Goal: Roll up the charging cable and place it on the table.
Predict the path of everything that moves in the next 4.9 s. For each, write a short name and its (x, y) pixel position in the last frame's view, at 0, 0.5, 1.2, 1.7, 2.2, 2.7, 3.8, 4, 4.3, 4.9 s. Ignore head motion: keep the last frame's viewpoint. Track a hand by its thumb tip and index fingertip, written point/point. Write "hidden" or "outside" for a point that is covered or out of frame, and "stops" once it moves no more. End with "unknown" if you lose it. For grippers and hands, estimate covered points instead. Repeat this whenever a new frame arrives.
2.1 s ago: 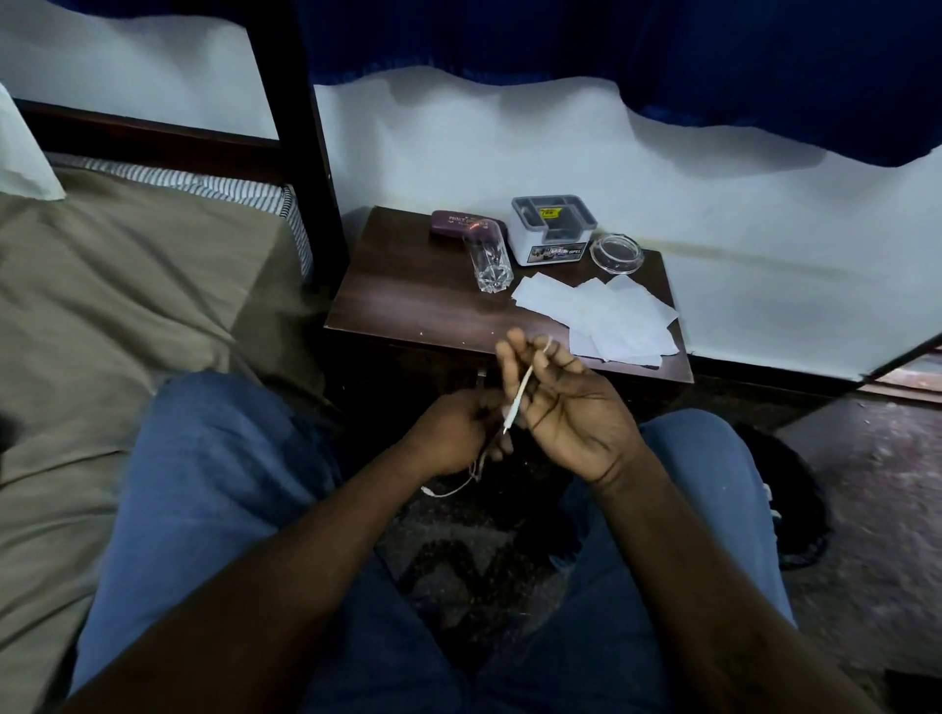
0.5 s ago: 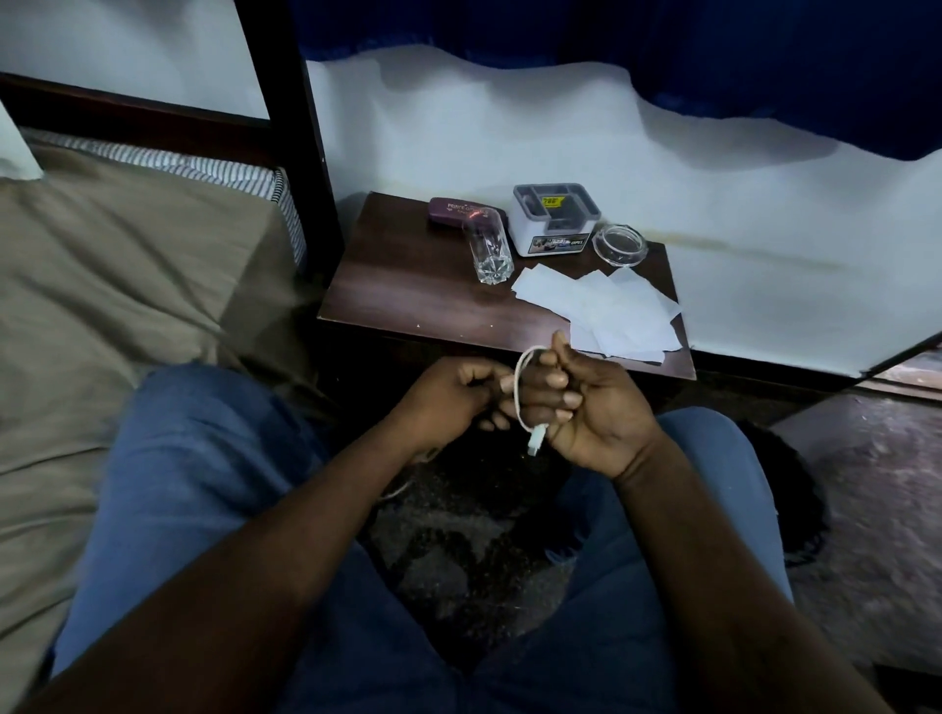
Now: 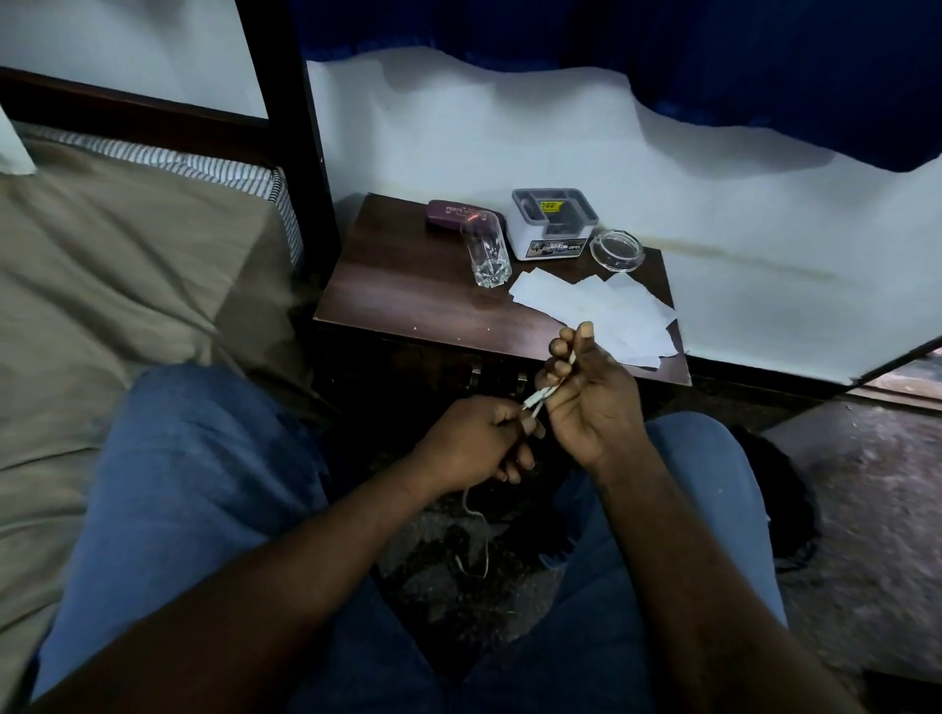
white charging cable: (539, 399) (500, 405) (523, 402) (550, 389) (500, 401) (515, 391) (502, 386) (501, 385) (497, 381) (485, 379)
left hand: (525, 421)/(537, 443) (494, 396)/(503, 388) (515, 397)/(537, 406) (531, 433)/(539, 444) (493, 393)/(493, 385) (495, 376)/(509, 387) (495, 384)/(493, 382) (491, 379)/(482, 371) (485, 375)/(490, 367) (492, 390)/(480, 386)
right hand: (578, 326)/(562, 337) (500, 385)/(489, 409) (571, 331)/(559, 345) (567, 332)/(549, 346) (499, 362)/(487, 403) (544, 337)/(535, 367) (520, 345)/(481, 370) (519, 350)/(488, 365) (526, 340)/(475, 361) (500, 353)/(466, 373)

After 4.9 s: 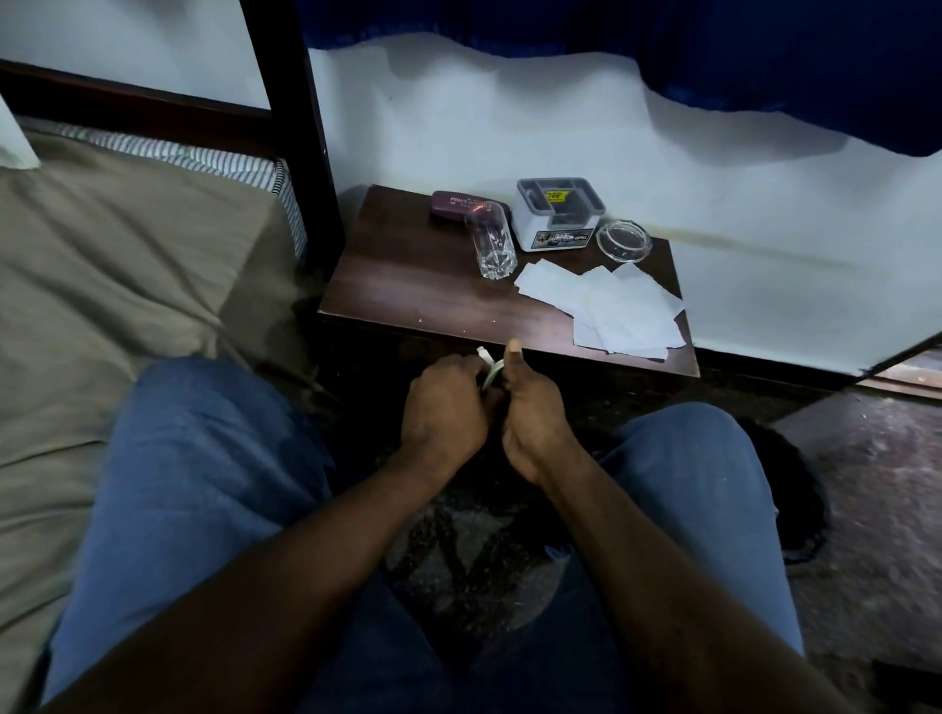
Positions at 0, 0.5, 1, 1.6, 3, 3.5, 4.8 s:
white charging cable: (492, 371) (491, 396) (486, 367) (512, 367) (491, 375) (490, 368) (426, 229)
left hand: (498, 382)/(486, 378) (505, 378)/(500, 388) (498, 360)/(477, 348) (490, 383)/(492, 358) (473, 339)/(479, 349) (478, 349)/(478, 336) (418, 220)/(416, 221)
right hand: (506, 344)/(472, 365) (516, 330)/(481, 368) (496, 349)/(474, 366) (496, 392)/(489, 382) (510, 368)/(513, 346) (510, 354)/(508, 341) (456, 245)/(467, 238)

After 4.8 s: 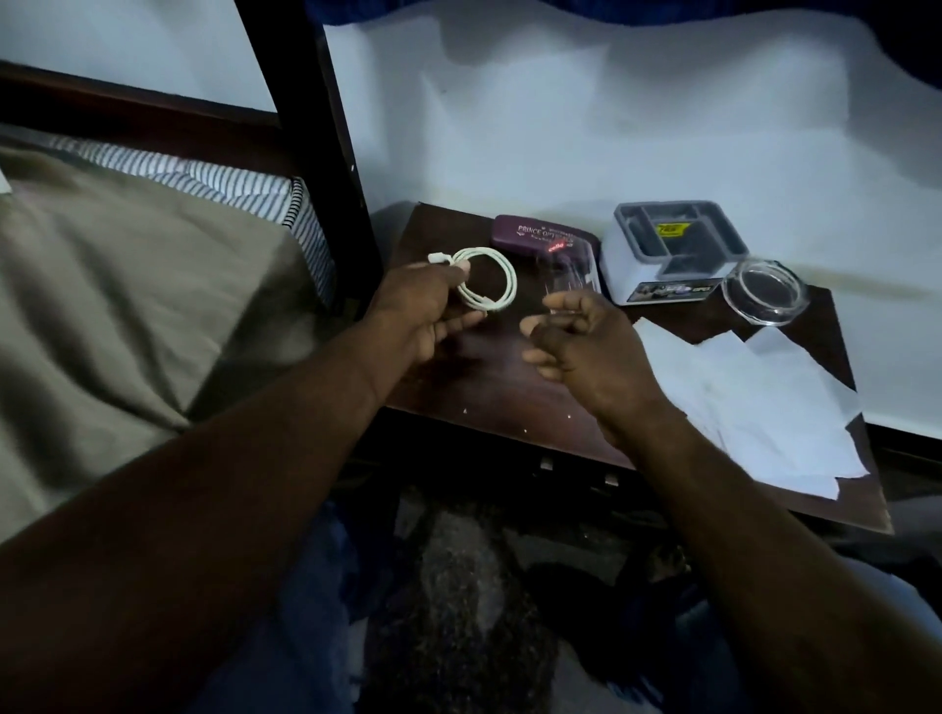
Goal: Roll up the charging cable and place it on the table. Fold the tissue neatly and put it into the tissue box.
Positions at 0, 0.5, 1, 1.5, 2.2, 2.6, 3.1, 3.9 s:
white charging cable: (483, 278) (466, 235) (467, 234) (470, 228) (462, 228) stops
left hand: (471, 269)/(469, 268) (462, 226)/(454, 232) (456, 250)/(451, 232) (460, 237)/(462, 233) (491, 292)/(464, 278) (555, 348)/(544, 340) (668, 434)/(675, 436) (652, 373)/(674, 338)
right hand: (524, 320)/(541, 304) (501, 293)/(512, 286) (509, 283)/(519, 277) (513, 290)/(522, 286) (523, 305)/(532, 298) (572, 353)/(568, 343) (675, 432)/(660, 415) (725, 407)/(727, 387)

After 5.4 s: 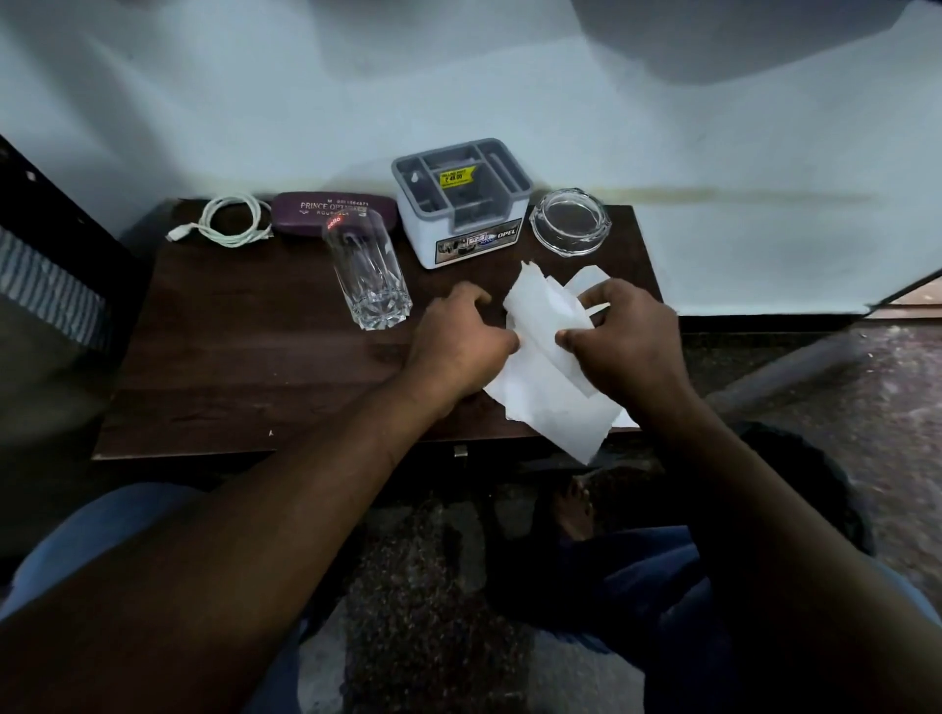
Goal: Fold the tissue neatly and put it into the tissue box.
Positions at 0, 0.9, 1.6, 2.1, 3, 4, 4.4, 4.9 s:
white tissue sheets: (552, 361) (546, 330) (538, 316) (530, 339) (545, 351) (553, 303) (548, 299) (541, 306)
left hand: (520, 336)/(492, 304) (516, 280)/(503, 294) (531, 285)/(498, 302) (515, 292)/(500, 298) (492, 300)/(494, 302) (508, 317)/(516, 313) (500, 298)/(517, 288) (511, 299)/(500, 283)
right hand: (565, 333)/(578, 309) (549, 298)/(562, 304) (559, 303)/(549, 296) (529, 267)/(521, 291) (542, 323)/(551, 301) (576, 272)/(571, 260) (580, 267)/(581, 254) (561, 292)/(572, 270)

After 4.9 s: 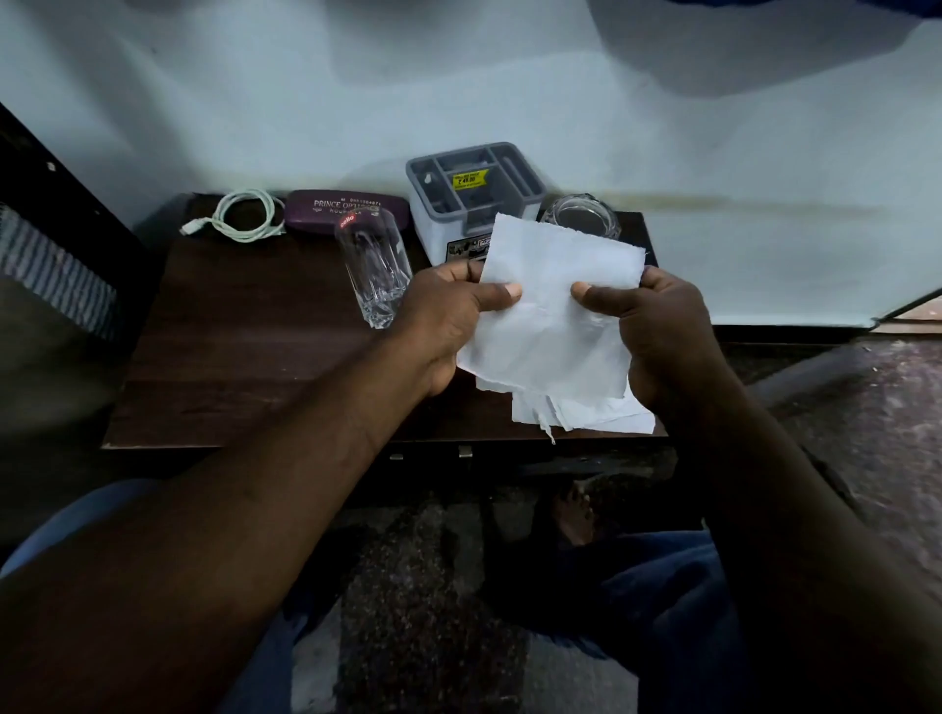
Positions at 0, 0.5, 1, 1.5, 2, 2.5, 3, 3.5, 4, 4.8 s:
white tissue sheets: (552, 309) (546, 314) (544, 319) (548, 305) (520, 265) (496, 283) (485, 273) (501, 300) (510, 328) (514, 336)
white tissue sheet: hidden hidden hidden hidden (596, 367) (596, 367) (568, 352) (598, 336) (612, 336) (615, 342)
left hand: (522, 301)/(512, 285) (511, 302)/(505, 273) (501, 291)/(495, 269) (529, 289)/(535, 284) (494, 260)/(486, 245) (470, 262)/(473, 245) (454, 254)/(455, 234) (477, 282)/(482, 262) (488, 318)/(499, 303) (495, 321)/(506, 309)
right hand: (572, 296)/(583, 274) (569, 299)/(578, 276) (576, 286)/(580, 281) (574, 285)/(574, 275) (609, 276)/(611, 282) (577, 368)/(599, 346) (594, 362)/(601, 363) (609, 334)/(624, 330) (629, 347)/(602, 343) (650, 333)/(634, 317)

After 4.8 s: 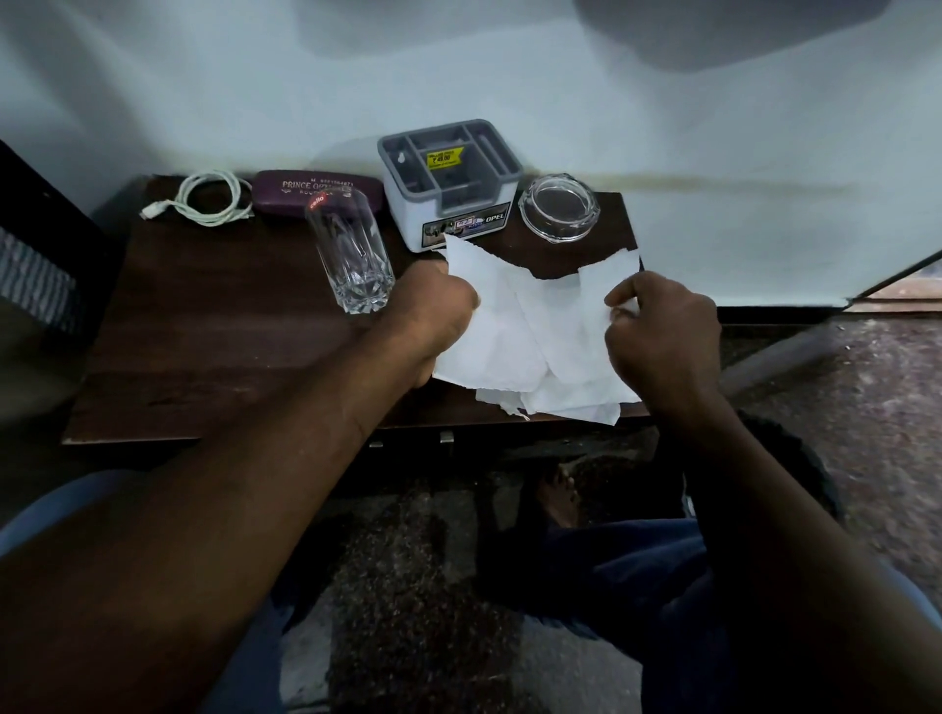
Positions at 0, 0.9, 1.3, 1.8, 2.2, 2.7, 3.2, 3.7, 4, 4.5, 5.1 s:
white tissue sheets: (492, 318) (500, 323) (500, 322) (501, 324) (500, 324) (505, 326) (518, 324) (502, 289) (495, 267) (484, 268) (449, 275)
white tissue sheet: (586, 317) (577, 320) (584, 313) (591, 317) (582, 320) (565, 306) (573, 305) (616, 261) (582, 252) (537, 245) (459, 242)
left hand: (472, 303)/(483, 291) (483, 311)/(492, 298) (484, 310)/(492, 299) (486, 312)/(493, 304) (491, 309)/(493, 302) (499, 312)/(514, 300) (505, 313)/(520, 303) (482, 277)/(493, 263) (481, 258)/(494, 245) (487, 259)/(497, 254) (468, 248)/(486, 249)
right hand: (628, 312)/(612, 297) (585, 306)/(608, 329) (605, 301)/(624, 328) (598, 323)/(640, 296) (596, 332)/(634, 294) (530, 315)/(565, 300) (585, 317)/(582, 295) (612, 270)/(608, 264) (576, 259)/(580, 266) (531, 255)/(539, 250) (531, 306)/(496, 298)

